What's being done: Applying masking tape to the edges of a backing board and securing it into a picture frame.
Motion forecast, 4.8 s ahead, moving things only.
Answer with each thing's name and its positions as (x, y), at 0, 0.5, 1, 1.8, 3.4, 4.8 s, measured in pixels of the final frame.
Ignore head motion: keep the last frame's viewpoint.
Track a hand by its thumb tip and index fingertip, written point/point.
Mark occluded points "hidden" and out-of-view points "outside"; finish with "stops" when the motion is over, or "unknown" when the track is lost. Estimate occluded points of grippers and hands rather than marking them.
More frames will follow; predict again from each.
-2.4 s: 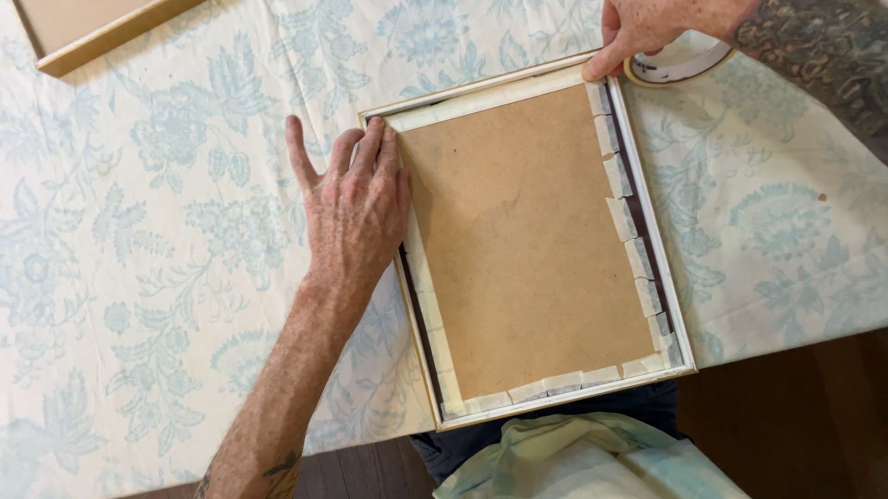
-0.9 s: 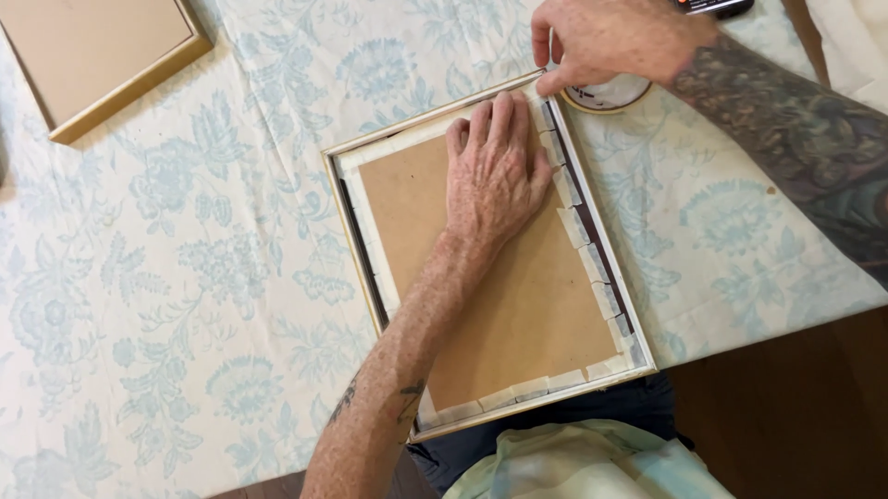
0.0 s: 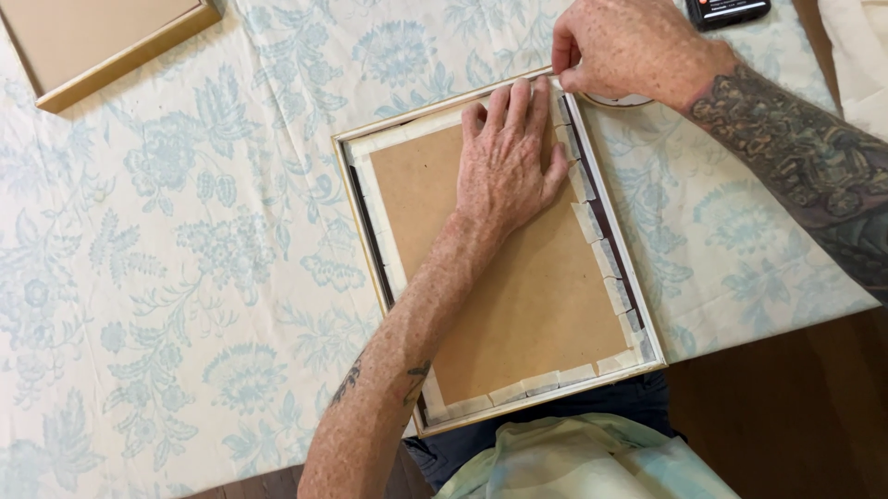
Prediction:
roll of masking tape: (617, 94) hidden hidden hidden (684, 166) (573, 295)
left hand: (562, 147)/(542, 79) (562, 147)/(541, 77) (559, 144)/(541, 77) (568, 147)/(544, 77) (327, 328)/(303, 289) outside/(121, 492)
right hand: (569, 74)/(567, 74) (556, 79)/(558, 74) (555, 79)/(568, 75) (645, 85)/(666, 76) (654, 182)/(655, 154) (546, 317)/(522, 282)

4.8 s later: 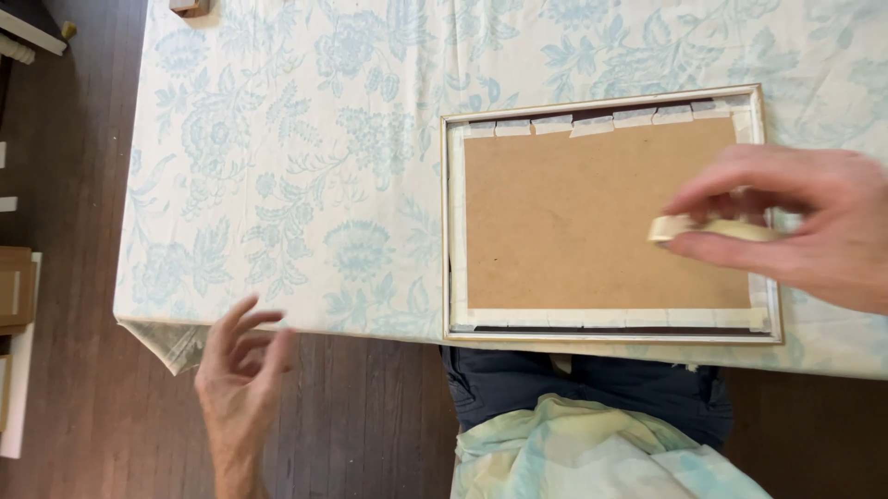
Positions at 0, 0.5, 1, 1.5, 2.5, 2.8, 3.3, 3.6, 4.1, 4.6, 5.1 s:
roll of masking tape: (715, 233) (648, 265) (610, 168) (647, 118) (618, 124) stops
left hand: (285, 336)/(251, 296) (611, 266)/(599, 261) (550, 112)/(538, 123) (443, 99)/(439, 125) (458, 124)/(450, 138) (451, 125)/(448, 138) (450, 125)/(446, 137) (451, 128)/(447, 138) (452, 128)/(448, 140) (451, 128)/(444, 134) (451, 131)/(441, 131)
right hand: (676, 250)/(663, 210) (596, 280)/(587, 243) (635, 105)/(557, 73) (600, 104)/(606, 108) (555, 122)/(585, 125) (554, 122)/(581, 116) (555, 122)/(581, 123) (561, 122)/(584, 131) (555, 124)/(586, 129) (558, 122)/(585, 123) (562, 122)/(590, 128)

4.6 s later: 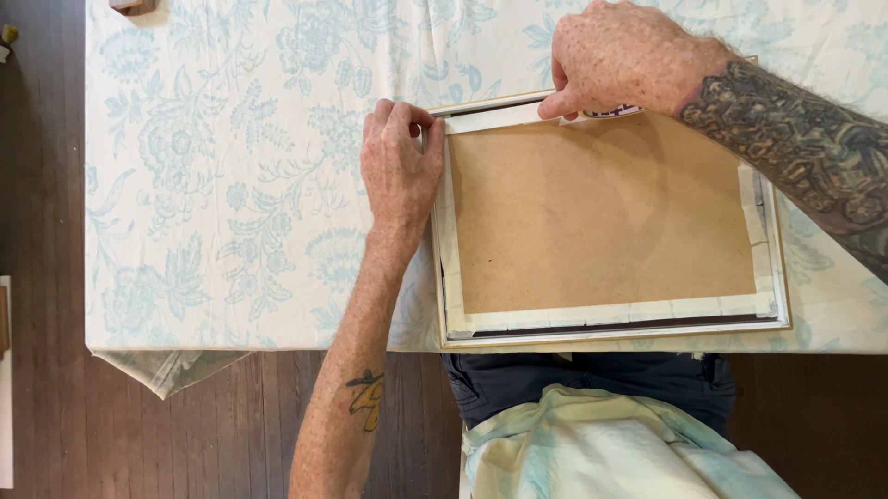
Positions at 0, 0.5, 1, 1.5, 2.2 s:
roll of masking tape: (609, 109) (611, 110) (609, 112) (623, 104) (638, 103)
left hand: (434, 122)/(427, 130) (434, 125)/(424, 127) (439, 151)/(425, 116) (437, 160)/(434, 126) (452, 164)/(437, 119)

